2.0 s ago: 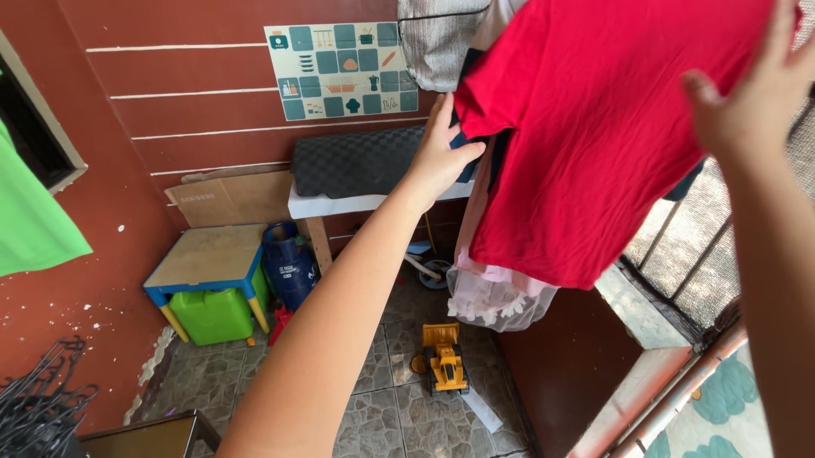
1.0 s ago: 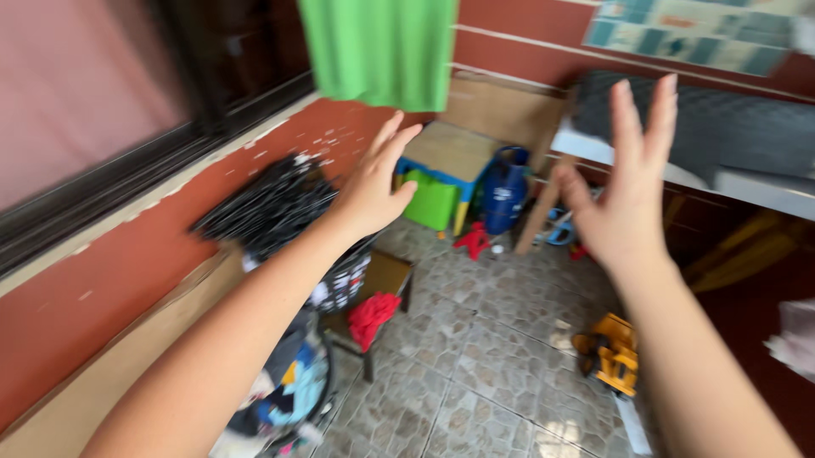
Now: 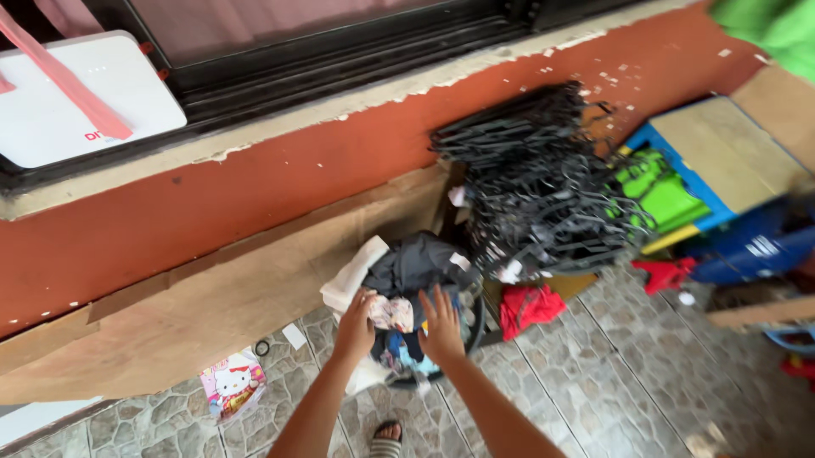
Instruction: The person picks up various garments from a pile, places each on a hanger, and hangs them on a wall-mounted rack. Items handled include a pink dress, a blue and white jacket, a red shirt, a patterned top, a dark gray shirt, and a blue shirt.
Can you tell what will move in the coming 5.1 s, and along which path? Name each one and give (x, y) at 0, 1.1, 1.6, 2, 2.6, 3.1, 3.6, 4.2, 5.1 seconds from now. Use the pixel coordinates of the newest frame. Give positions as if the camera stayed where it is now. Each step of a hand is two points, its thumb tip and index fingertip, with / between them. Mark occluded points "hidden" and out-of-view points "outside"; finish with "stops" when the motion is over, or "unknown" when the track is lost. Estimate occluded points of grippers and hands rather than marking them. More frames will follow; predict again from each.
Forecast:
cream patterned child's top: (390, 313) (426, 320) (487, 324) (544, 354) (623, 361) (640, 413) (603, 371) (509, 298) (477, 255)
left hand: (369, 323)/(377, 293) (390, 296)/(403, 293) (493, 326)/(496, 303) (486, 298)/(486, 267) (696, 364)/(707, 312) (645, 400)/(635, 382) (587, 353)/(594, 334) (485, 269)/(511, 231) (464, 230)/(490, 203)
right hand: (422, 333)/(422, 292) (447, 362)/(441, 341) (518, 336)/(509, 332) (662, 342)/(650, 336) (615, 383)/(661, 351) (704, 371)/(718, 353) (698, 367)/(707, 359) (565, 349)/(558, 297) (586, 220)/(585, 210)

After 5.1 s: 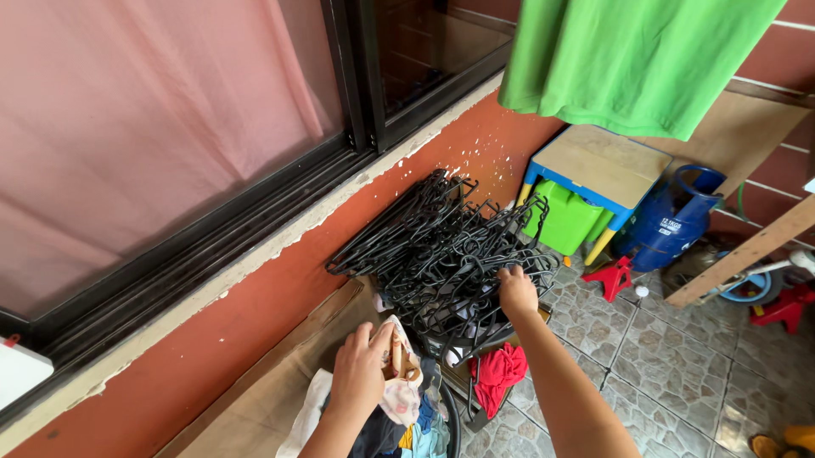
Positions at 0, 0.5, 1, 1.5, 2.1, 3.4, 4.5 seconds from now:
cream patterned child's top: (400, 375) (386, 394) (470, 386) outside outside outside outside
black plastic hanger: (490, 293) (505, 315) (641, 378) (722, 422) outside outside outside
left hand: (372, 360)/(387, 323) (385, 361)/(398, 331) (467, 353)/(492, 303) (718, 412)/(742, 397) outside outside outside
right hand: (504, 286)/(499, 277) (535, 309)/(531, 300) (701, 415)/(693, 388) (750, 451)/(745, 427) outside outside outside

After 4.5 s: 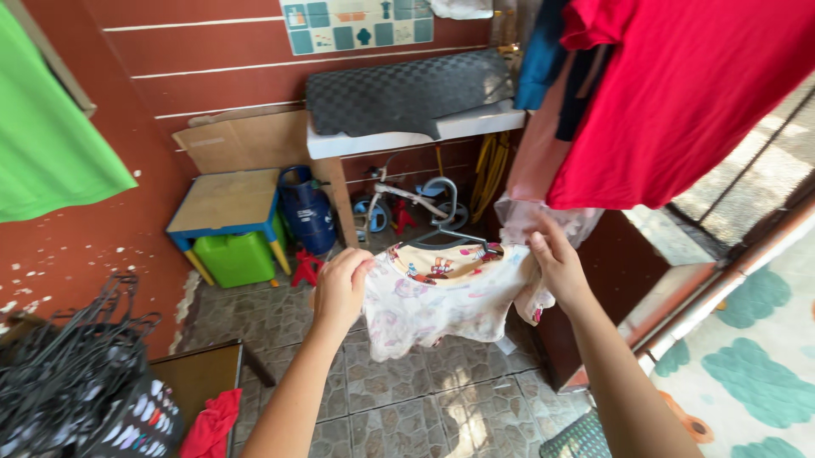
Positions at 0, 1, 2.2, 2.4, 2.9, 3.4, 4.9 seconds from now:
cream patterned child's top: (446, 298) (727, 65) (713, 31) (713, 31) hidden hidden hidden
black plastic hanger: (442, 234) outside hidden hidden hidden hidden hidden
left hand: (370, 261)/(369, 259) (576, 117)/(568, 119) (573, 173)/(572, 121) (504, 180)/(496, 129) (180, 283)/(166, 241) outside outside
right hand: (530, 241)/(527, 231) outside (679, 72)/outside (634, 81)/(716, 6) (345, 209)/(355, 143) (140, 398)/(100, 352) outside

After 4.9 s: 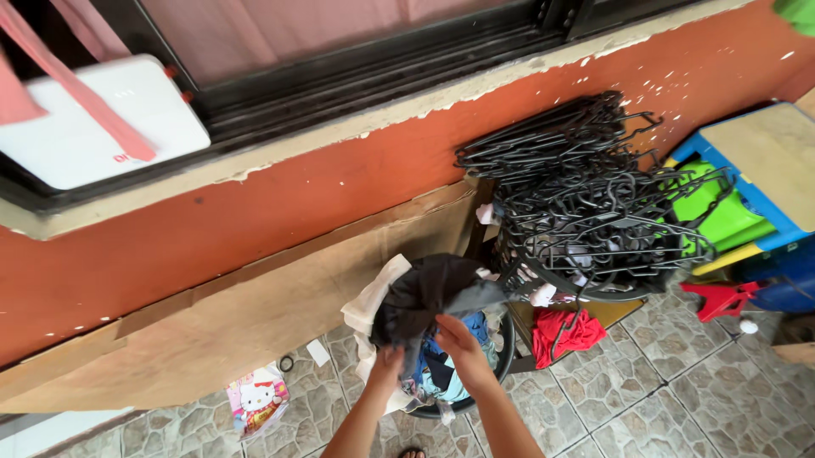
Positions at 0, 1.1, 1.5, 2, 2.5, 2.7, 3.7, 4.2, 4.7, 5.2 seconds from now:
dark gray collared shirt: (430, 299) (441, 375) (437, 345) (444, 376) (540, 366) (560, 367) outside outside outside outside
black plastic hanger: hidden hidden hidden (544, 280) (637, 393) (702, 426) outside outside outside outside
left hand: (395, 347)/(393, 343) (393, 343)/(417, 326) (385, 295)/(398, 278) (433, 324)/(442, 289) (519, 323)/(557, 292) (547, 312)/(582, 286) (809, 457)/outside outside (804, 457)/outside outside
right hand: (439, 341)/(440, 321) (513, 343)/(514, 322) (506, 331)/(501, 311) (535, 302)/(537, 289) (639, 400)/(636, 370) (711, 457)/(704, 420) outside outside outside outside

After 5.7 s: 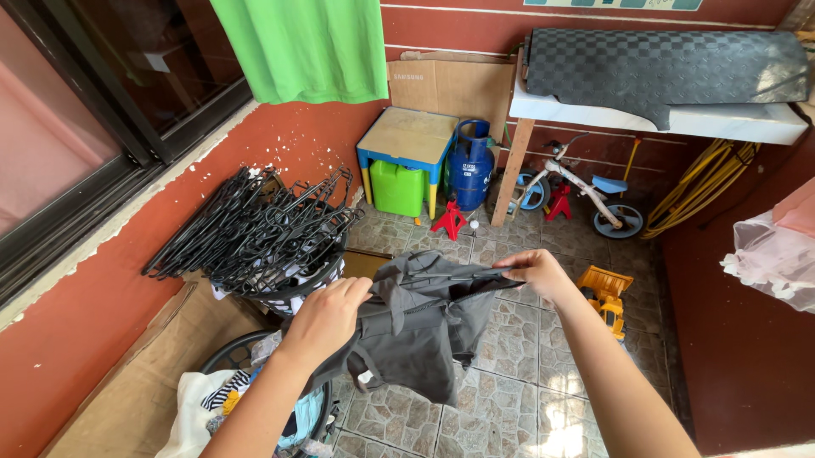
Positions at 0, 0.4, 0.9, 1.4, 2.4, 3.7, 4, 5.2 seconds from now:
dark gray collared shirt: (414, 322) (409, 320) (426, 308) (454, 317) (622, 331) outside outside outside
black plastic hanger: (427, 271) (419, 259) (417, 251) (456, 247) (626, 252) outside outside hidden
left hand: (362, 297)/(362, 291) (361, 289)/(360, 280) (374, 276)/(375, 265) (411, 271)/(414, 261) (552, 258)/(551, 243) outside outside (645, 237)/(651, 184)
right hand: (505, 274)/(496, 265) (489, 266)/(480, 255) (507, 268)/(497, 253) (522, 293)/(502, 266) (723, 293)/(721, 284) outside unknown

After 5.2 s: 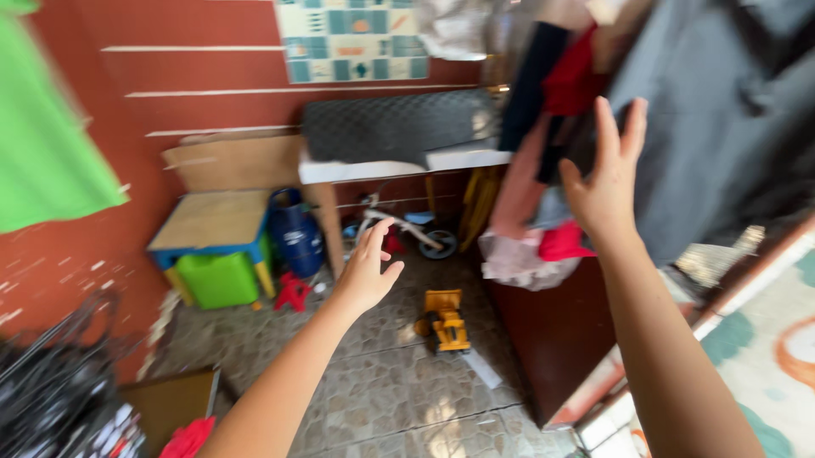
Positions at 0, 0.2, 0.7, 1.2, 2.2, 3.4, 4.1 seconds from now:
left hand: (399, 265)/(389, 220) (322, 288)/(306, 244) outside outside outside outside outside
right hand: (567, 165)/(604, 100) (510, 180)/(537, 127) (193, 344)/(168, 298) outside outside (143, 445)/(129, 397) (124, 406)/(129, 401)

